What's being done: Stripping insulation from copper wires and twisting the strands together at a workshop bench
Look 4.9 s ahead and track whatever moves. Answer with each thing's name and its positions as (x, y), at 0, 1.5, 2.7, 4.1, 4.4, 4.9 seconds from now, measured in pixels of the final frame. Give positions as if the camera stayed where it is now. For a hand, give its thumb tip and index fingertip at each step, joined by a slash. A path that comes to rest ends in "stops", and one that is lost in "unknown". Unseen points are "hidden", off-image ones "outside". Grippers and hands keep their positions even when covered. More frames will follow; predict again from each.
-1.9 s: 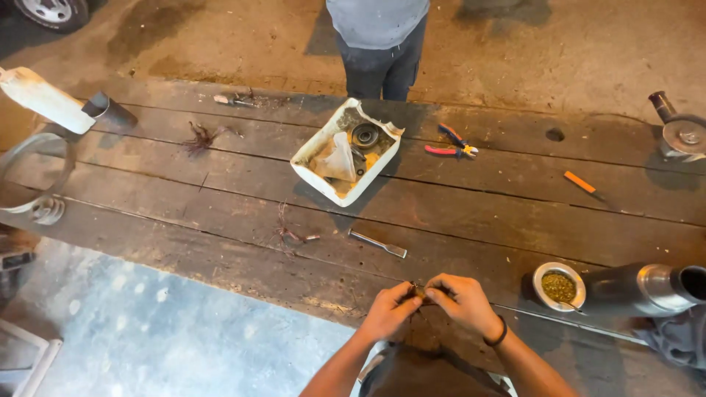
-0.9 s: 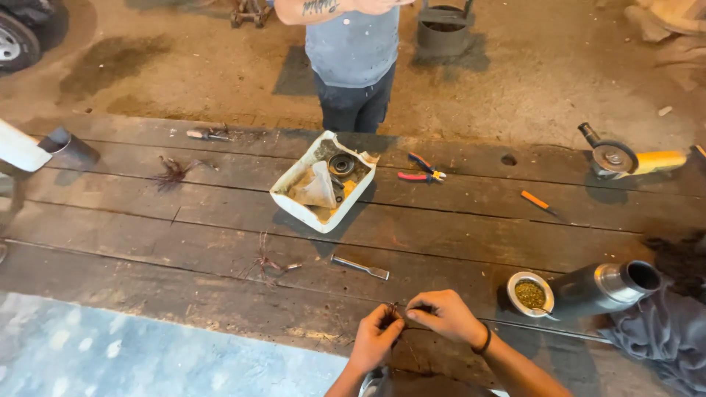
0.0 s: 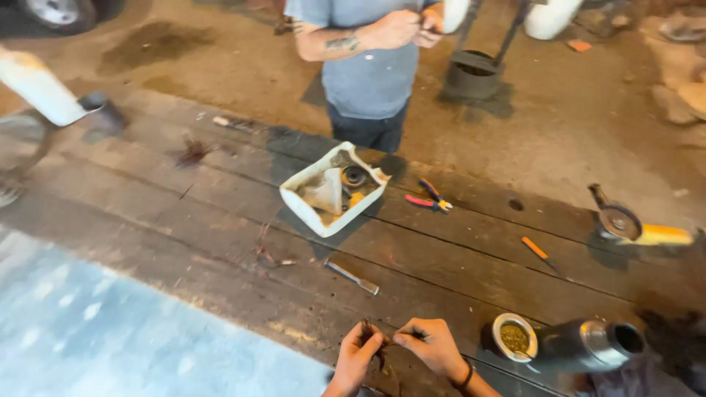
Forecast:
bundle of copper wires: (375, 340) outside outside outside stops
left hand: (380, 334)/(381, 339) outside outside outside outside outside
right hand: (394, 338)/(399, 341) outside outside outside outside outside

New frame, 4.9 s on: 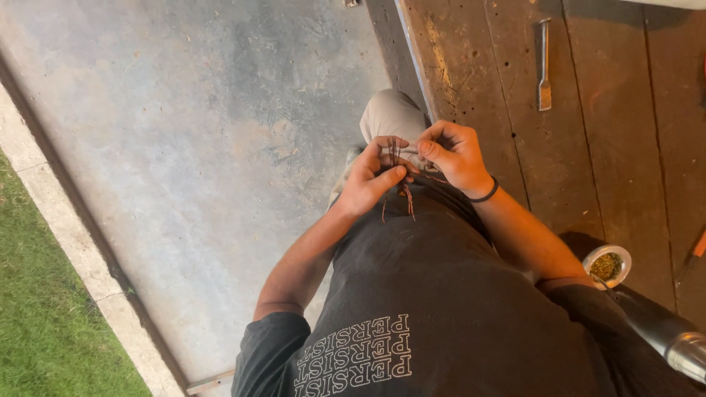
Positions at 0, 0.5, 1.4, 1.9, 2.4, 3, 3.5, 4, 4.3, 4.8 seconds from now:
bundle of copper wires: (400, 174) (406, 176) (402, 167) (401, 168) (403, 175) (402, 171) (406, 175) (404, 173) (404, 173) (406, 200)
left hand: (405, 171)/(406, 146) (409, 170)/(407, 127) (406, 161)/(406, 159) (400, 161)/(403, 163) (410, 172)/(411, 168) (410, 174)/(408, 166) (410, 168)/(406, 173) (403, 164)/(400, 173) (401, 164)/(399, 176) (410, 197)/(412, 194)
right hand: (419, 144)/(420, 145) (414, 157)/(419, 135) (411, 155)/(419, 155) (410, 156)/(417, 156) (411, 153)/(413, 147) (404, 171)/(405, 156) (410, 160)/(416, 158) (411, 157)/(416, 156) (411, 163)/(414, 158) (419, 198)/(427, 196)

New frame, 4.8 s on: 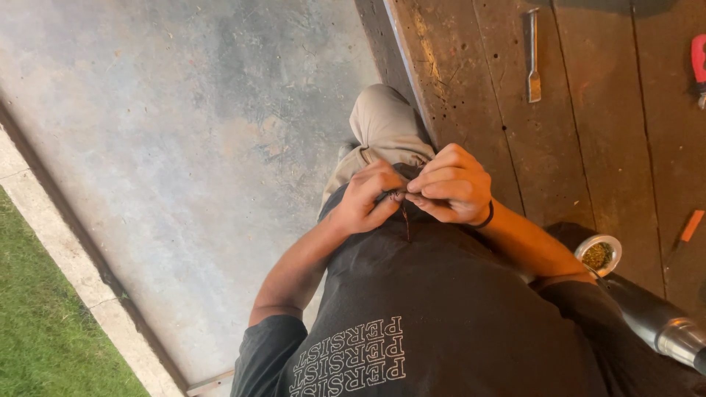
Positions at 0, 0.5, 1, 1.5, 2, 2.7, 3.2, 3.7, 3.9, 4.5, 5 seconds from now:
bundle of copper wires: (399, 198) (401, 193) (401, 189) (401, 188) (401, 186) (405, 178) (406, 172) (405, 172) (405, 173) (395, 183) (401, 182)
left hand: (403, 195)/(405, 191) (402, 189)/(402, 185) (401, 185)/(401, 183) (401, 185)/(402, 182) (401, 183)/(403, 180) (407, 180)/(406, 161) (408, 166)/(412, 156) (406, 161)/(413, 162) (400, 160)/(409, 158) (403, 174)/(404, 165) (409, 177)/(408, 167)
right hand: (412, 196)/(420, 195) (413, 187)/(421, 194) (411, 180)/(419, 187) (411, 179)/(423, 185) (410, 177)/(425, 187) (408, 173)/(411, 169) (416, 163)/(416, 161) (416, 167)/(415, 165) (416, 166)/(422, 161) (452, 136)/(456, 131) (406, 167)/(408, 162)

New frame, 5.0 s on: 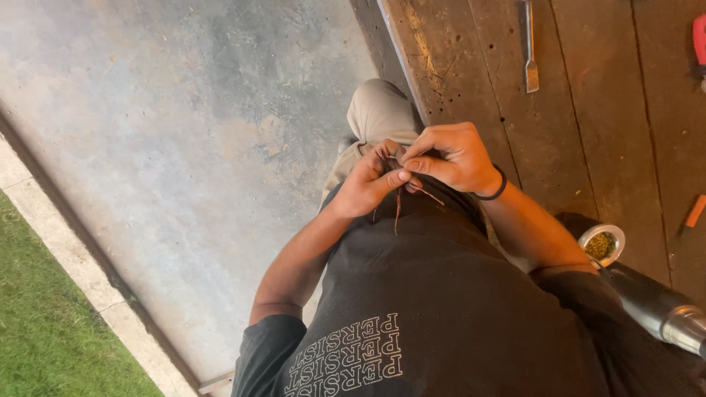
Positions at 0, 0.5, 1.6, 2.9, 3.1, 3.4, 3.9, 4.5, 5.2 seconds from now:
bundle of copper wires: (399, 180) (403, 180) (389, 168) (394, 171) (392, 169) (400, 170) (400, 172) (404, 172) (369, 171)
left hand: (408, 174)/(407, 164) (414, 174)/(411, 168) (396, 154)/(395, 154) (408, 161)/(402, 160) (403, 157)/(399, 145) (413, 165)/(404, 136) (415, 164)/(406, 118) (417, 167)/(419, 158) (384, 152)/(387, 155)
right hand: (404, 164)/(405, 159) (436, 122)/(436, 119) (402, 148)/(402, 147) (402, 155)/(399, 148) (415, 150)/(416, 148) (409, 158)/(410, 142) (402, 158)/(406, 152) (422, 156)/(426, 149) (401, 174)/(393, 165)

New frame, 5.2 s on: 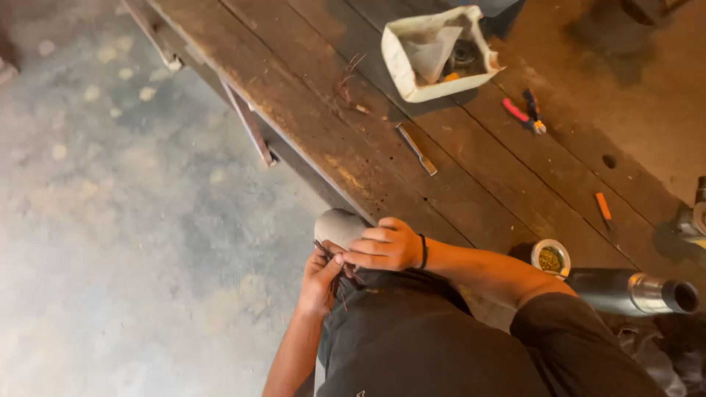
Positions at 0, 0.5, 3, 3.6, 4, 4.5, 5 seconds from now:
bundle of copper wires: (334, 270) (383, 284) outside outside outside outside outside
left hand: (342, 254)/(346, 256) (381, 288)/(384, 292) outside outside outside outside outside
right hand: (354, 260)/(346, 257) (385, 287)/(392, 296) unknown

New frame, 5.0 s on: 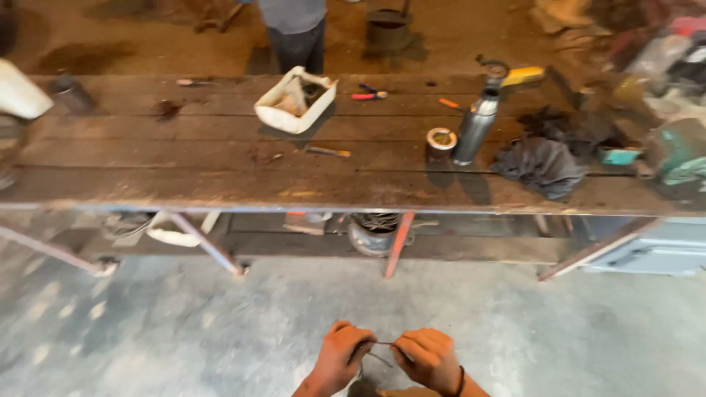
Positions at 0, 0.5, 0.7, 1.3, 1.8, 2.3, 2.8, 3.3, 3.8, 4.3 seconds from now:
bundle of copper wires: (373, 346) (380, 260) (386, 218) (373, 173) (334, 163) stops
left hand: (374, 343)/(376, 344) (375, 250)/(386, 251) (388, 212)/(390, 215) (376, 170)/(378, 170) (336, 154)/(340, 161) (341, 153)/(343, 159) (340, 159)/(335, 160) (338, 161)/(337, 160) (342, 156)/(341, 157) (342, 155)/(340, 156)
right hand: (394, 348)/(399, 346) (399, 262)/(406, 269) (404, 221)/(406, 217) (390, 168)/(391, 174) (361, 176)/(362, 181) (359, 184)/(361, 192) (334, 148)/(337, 148) (337, 147)/(344, 153) (343, 154)/(349, 158) (341, 156)/(346, 159)

